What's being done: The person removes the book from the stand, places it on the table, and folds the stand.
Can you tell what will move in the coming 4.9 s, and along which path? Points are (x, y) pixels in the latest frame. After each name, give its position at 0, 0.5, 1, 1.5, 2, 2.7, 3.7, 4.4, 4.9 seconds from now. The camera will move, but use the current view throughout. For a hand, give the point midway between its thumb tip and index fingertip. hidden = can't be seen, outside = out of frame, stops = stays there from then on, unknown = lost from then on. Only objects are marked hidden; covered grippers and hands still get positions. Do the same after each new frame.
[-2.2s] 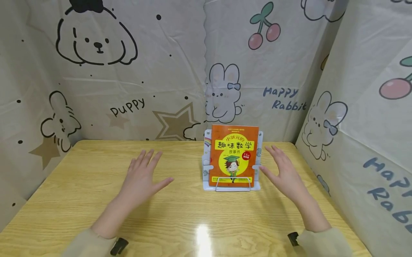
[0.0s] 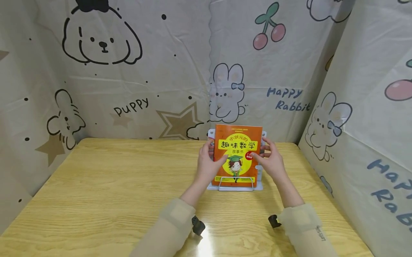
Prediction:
orange children's math book: (237, 156) (237, 155) (237, 156) (237, 156) (237, 156) (237, 153) (237, 147) (240, 137) (240, 130)
left hand: (219, 146) (219, 147) (219, 146) (218, 145) (217, 147) (216, 144) (215, 136) (217, 126) (216, 119)
right hand: (256, 144) (255, 145) (255, 146) (257, 144) (256, 144) (257, 143) (258, 136) (261, 127) (262, 119)

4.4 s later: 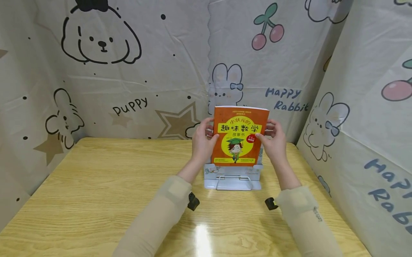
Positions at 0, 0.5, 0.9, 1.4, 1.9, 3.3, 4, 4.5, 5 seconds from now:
orange children's math book: (238, 137) (238, 129) (237, 126) (233, 126) (225, 131) (185, 148) (176, 157) (170, 166) (164, 172)
left hand: (216, 126) (214, 118) (216, 116) (211, 116) (200, 120) (160, 135) (153, 145) (148, 153) (145, 160)
right hand: (260, 126) (260, 119) (261, 116) (259, 116) (251, 119) (213, 140) (202, 156) (194, 162) (188, 167)

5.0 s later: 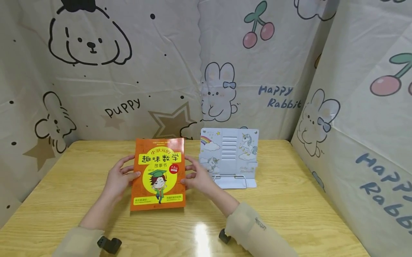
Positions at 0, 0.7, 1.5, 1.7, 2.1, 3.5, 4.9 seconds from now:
left hand: (139, 162) (139, 160) (140, 162) (140, 163) (139, 164) (139, 168) (146, 156)
right hand: (182, 167) (180, 166) (178, 166) (177, 166) (176, 167) (175, 171) (193, 162)

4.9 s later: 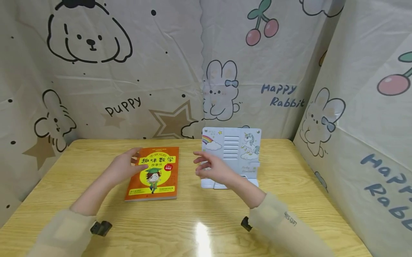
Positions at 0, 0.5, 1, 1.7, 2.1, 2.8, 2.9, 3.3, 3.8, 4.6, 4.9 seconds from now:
left hand: (147, 156) (156, 156) (169, 157) (186, 155) (194, 156) (202, 156) (203, 156) (203, 154) (204, 153) (203, 155) (203, 157)
right hand: (194, 162) (215, 156) (232, 155) (252, 154) (257, 154) (257, 156) (256, 156) (253, 156) (253, 156) (251, 158) (250, 158)

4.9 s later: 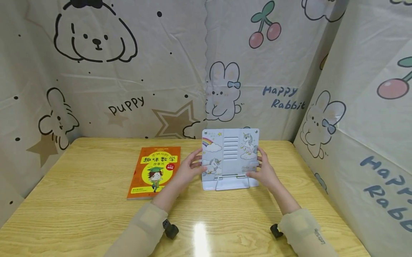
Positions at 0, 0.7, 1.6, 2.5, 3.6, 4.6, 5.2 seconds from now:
right hand: (251, 159) (250, 158) (246, 155) (244, 154) (243, 152) (241, 151) (231, 158)

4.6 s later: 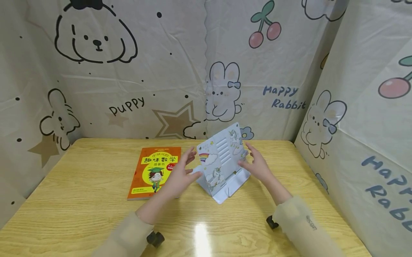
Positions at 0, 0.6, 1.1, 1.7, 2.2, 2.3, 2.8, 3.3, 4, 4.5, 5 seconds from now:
left hand: (199, 158) (205, 151) (204, 149) (205, 150) (205, 151) (204, 152) (205, 152) (206, 153) (208, 157) (208, 159) (210, 161)
right hand: (241, 151) (232, 158) (223, 160) stops

